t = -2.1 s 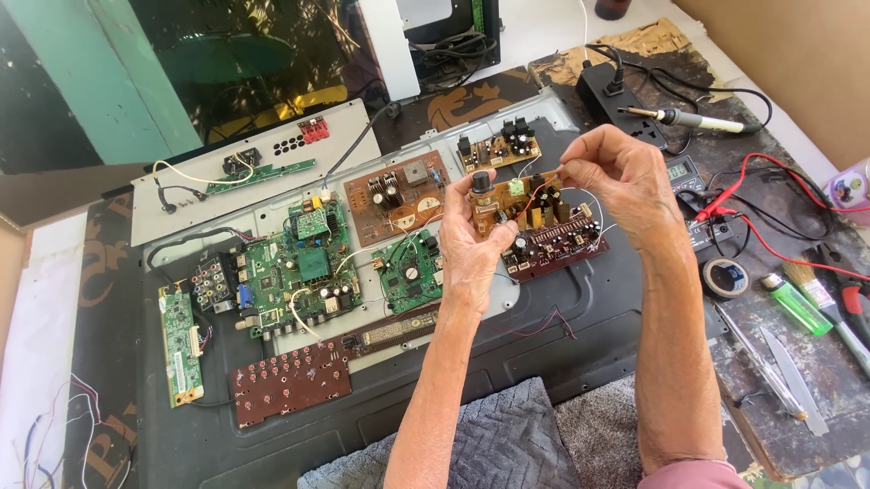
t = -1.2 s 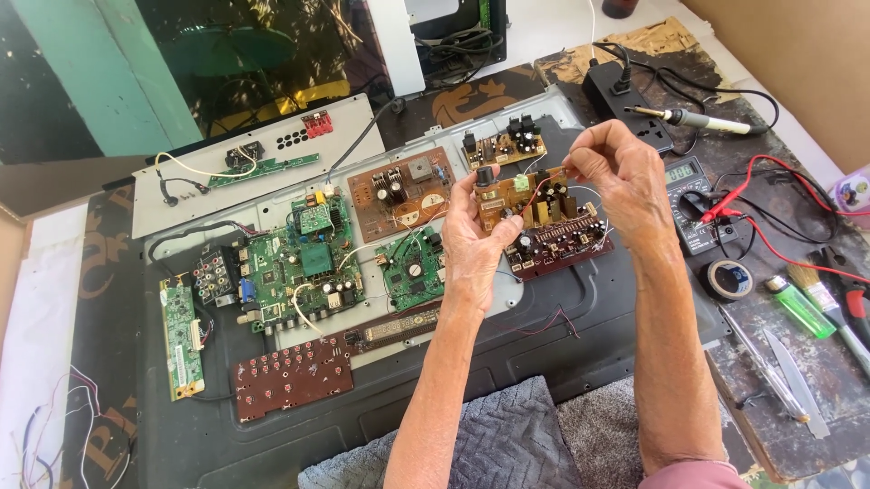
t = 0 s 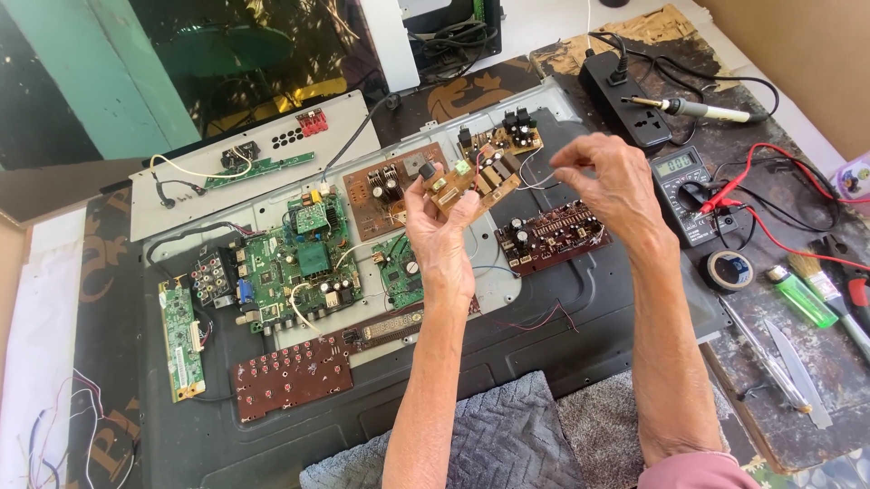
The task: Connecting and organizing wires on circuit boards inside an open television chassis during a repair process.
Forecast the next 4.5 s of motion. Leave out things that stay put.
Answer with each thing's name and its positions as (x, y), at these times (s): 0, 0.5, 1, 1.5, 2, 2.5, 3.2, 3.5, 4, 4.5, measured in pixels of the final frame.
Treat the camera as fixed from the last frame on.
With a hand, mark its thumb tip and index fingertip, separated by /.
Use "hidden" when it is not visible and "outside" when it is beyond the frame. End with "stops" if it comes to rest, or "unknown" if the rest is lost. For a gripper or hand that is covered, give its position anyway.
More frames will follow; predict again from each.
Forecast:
small tan circuit board with yellow transformer: (472, 183) (478, 184) (483, 185) (493, 189) (494, 179) (497, 197) stops
thin white and black wires: (540, 183) (544, 186) (573, 170) (619, 169) (619, 169) (619, 169) (619, 169) (619, 169) (541, 182) (605, 175)
left hand: (480, 190)/(439, 168) (484, 193)/(444, 172) (488, 194)/(449, 172) (493, 200)/(458, 174) (477, 189)/(412, 165) (421, 203)/(378, 162) (425, 200)/(401, 167) (428, 199)/(404, 165) (431, 200)/(415, 168) (424, 203)/(409, 172)
right hand: (550, 175)/(555, 165) (569, 185)/(563, 190) (602, 179)/(613, 183) (569, 181)/(575, 133) (517, 181)/(519, 161) (519, 198)/(517, 181) (520, 201)/(516, 181) (532, 187)/(532, 165) (552, 192)/(555, 184) (522, 198)/(523, 179)

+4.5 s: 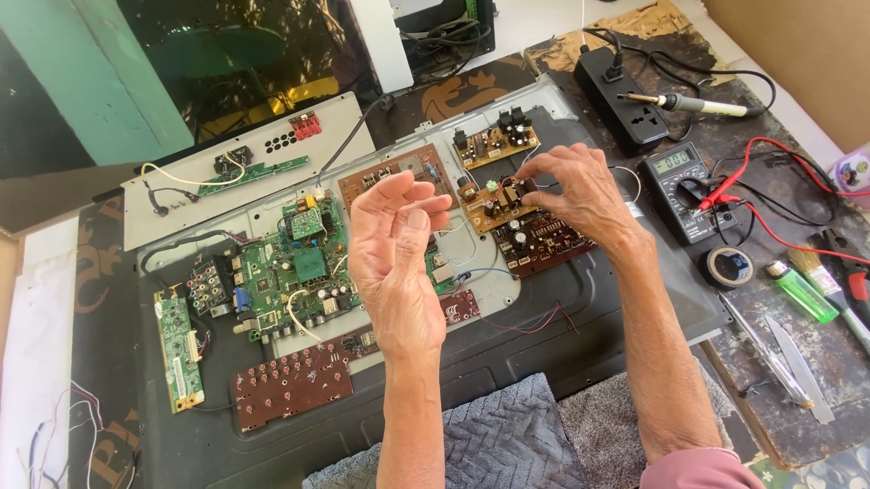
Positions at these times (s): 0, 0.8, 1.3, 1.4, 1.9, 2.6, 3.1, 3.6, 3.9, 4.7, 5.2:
small tan circuit board with yellow transformer: (500, 204) (493, 204) (458, 210) (458, 210) (458, 210) (458, 210) (458, 210) (458, 210) (472, 210) (492, 199) (487, 205)
long thin white wire: hidden hidden (441, 225) (441, 225) (435, 228) (432, 220) (431, 214) (449, 203) (457, 214) (454, 213) (437, 198)
left hand: (422, 212)/(406, 180) (346, 228)/(327, 193) (275, 255)/(260, 223) (265, 262)/(253, 229) (268, 263)/(258, 228) (278, 258)/(268, 224) (305, 245)/(299, 214) (445, 219)/(447, 190) (446, 219)/(451, 215) (431, 221)/(435, 221) (405, 219)/(409, 220)
right hand: (520, 199)/(522, 180) (522, 201)/(523, 177) (480, 226)/(464, 230) (472, 234)/(455, 235) (466, 237)/(446, 230) (475, 225)/(444, 219) (484, 219)/(444, 211) (473, 214)/(452, 208) (485, 204)/(476, 190) (499, 195)/(503, 187) (493, 206)/(497, 196)

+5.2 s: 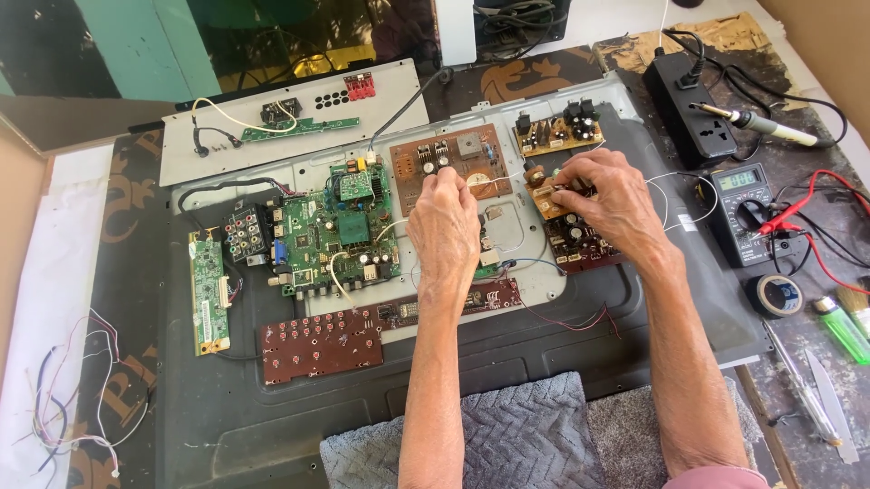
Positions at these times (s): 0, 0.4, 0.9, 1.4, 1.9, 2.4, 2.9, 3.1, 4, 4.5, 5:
small tan circuit board with yellow transformer: (564, 192) (563, 197) (566, 195) (567, 196) (566, 197) (565, 195) (563, 195) (563, 196) (581, 194) stops
long thin white wire: (495, 179) (488, 185) (490, 194) (484, 192) (495, 210) (497, 213) (469, 205) (473, 203) (517, 185) (520, 184) (525, 183)
thin white and black wires: (666, 175) (666, 175) (666, 175) (666, 175) (666, 175) (666, 175) (666, 175) (666, 175) (646, 185) (705, 187) (705, 187)
left hand: (459, 195)/(463, 197) (452, 208)/(459, 213) (456, 220)/(461, 221) (445, 221)/(450, 221) (470, 240)/(474, 236) (466, 237)/(465, 260) (437, 225)/(442, 234) (446, 231)/(454, 233) (503, 209)/(509, 204) (508, 191)/(514, 188) (512, 194)/(518, 192)
right hand: (551, 196)/(556, 186) (548, 203)/(552, 189) (553, 202)/(557, 191) (551, 204)/(555, 190) (550, 202)/(554, 190) (552, 203)/(555, 189) (552, 201)/(554, 188) (551, 201)/(555, 188) (645, 183)/(650, 176) (595, 197)/(599, 170) (593, 197)/(596, 178)

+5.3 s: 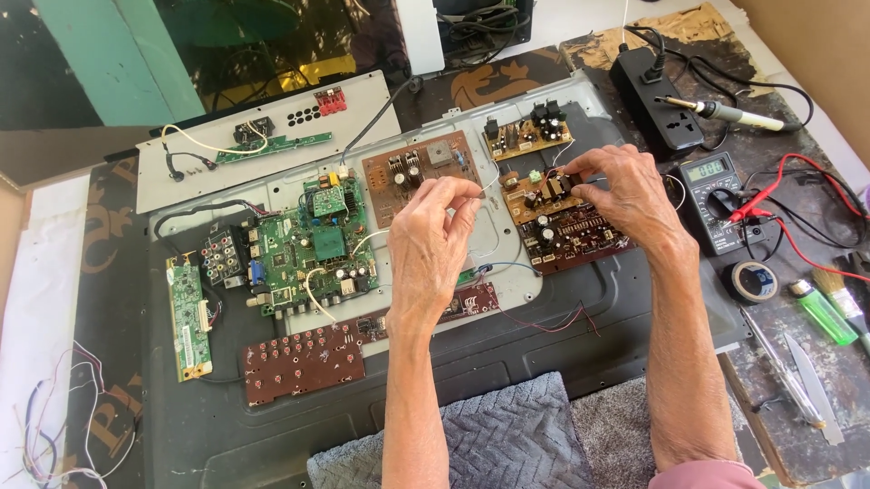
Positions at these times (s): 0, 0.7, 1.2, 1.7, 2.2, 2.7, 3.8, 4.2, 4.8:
long thin white wire: (487, 187) (493, 192) (502, 189) (509, 189) (509, 188) (505, 186) stops
left hand: (476, 198)/(480, 196) (486, 204)/(492, 200) (487, 207)/(496, 201) (496, 209)/(503, 204) stops

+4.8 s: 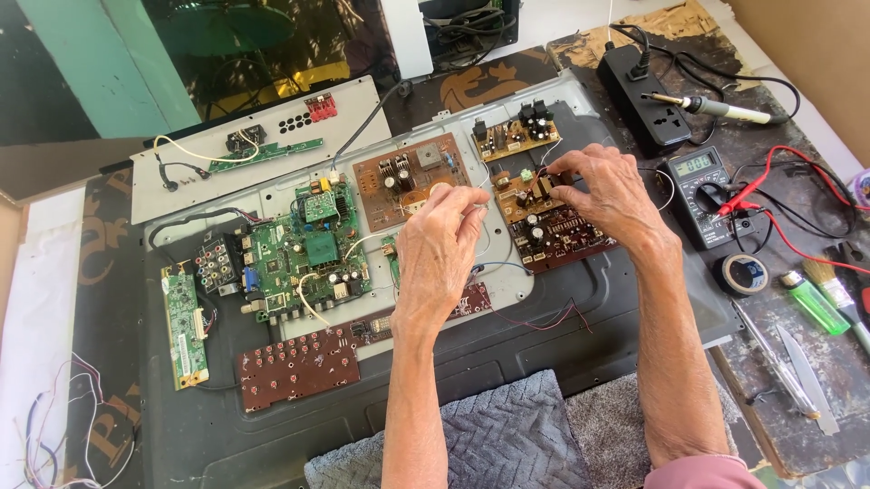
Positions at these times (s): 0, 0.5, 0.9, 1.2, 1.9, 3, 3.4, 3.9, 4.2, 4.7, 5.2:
thin white and black wires: (655, 170) (655, 170) (655, 170) (655, 170) (589, 179) (599, 176) (595, 176) (656, 171) stops
right hand: (545, 194)/(549, 173) (544, 193)/(549, 172) (546, 192)/(551, 171) (556, 182)/(555, 171) (583, 169)/(590, 165) (602, 180)/(605, 175) (594, 176)/(600, 171) (546, 200)/(549, 167) (546, 200)/(550, 176) (544, 198)/(550, 172) (545, 189)/(548, 168)

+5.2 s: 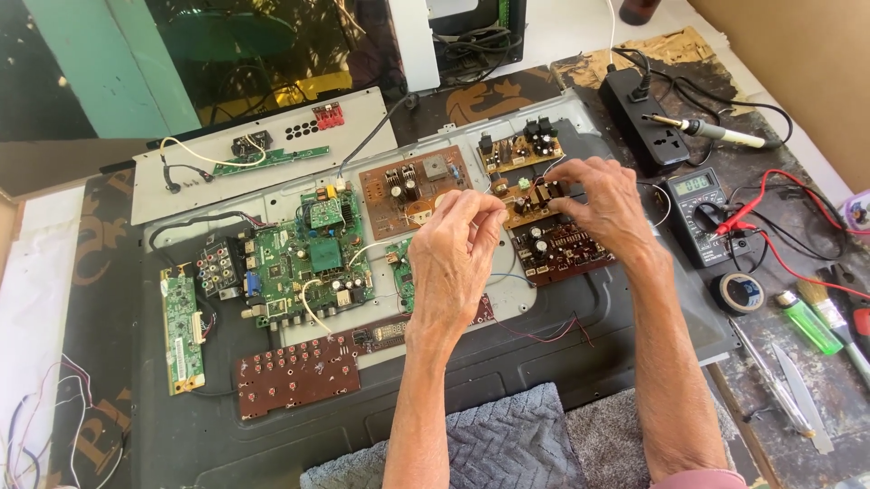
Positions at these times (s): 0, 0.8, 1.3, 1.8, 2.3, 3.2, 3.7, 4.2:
long thin white wire: (495, 193) (493, 189) (495, 192) (496, 192) (495, 193) (496, 191) (447, 220) (438, 221)
thin white and black wires: (654, 186) (581, 203) (581, 204) (580, 204) (581, 195) (580, 208) stops
left hand: (502, 211)/(503, 214) (508, 213)/(508, 218) (510, 212)/(512, 218) (510, 213)/(513, 219) (510, 215)/(512, 221) (513, 215)/(516, 221) (515, 221)/(525, 223) (529, 244)/(540, 210)
right hand: (549, 202)/(551, 182) (581, 206)/(587, 202) (579, 205)/(586, 205) (581, 207)/(590, 206) (580, 199)/(588, 196) (582, 202)/(589, 197) (581, 195)/(586, 192) (576, 201)/(580, 195)

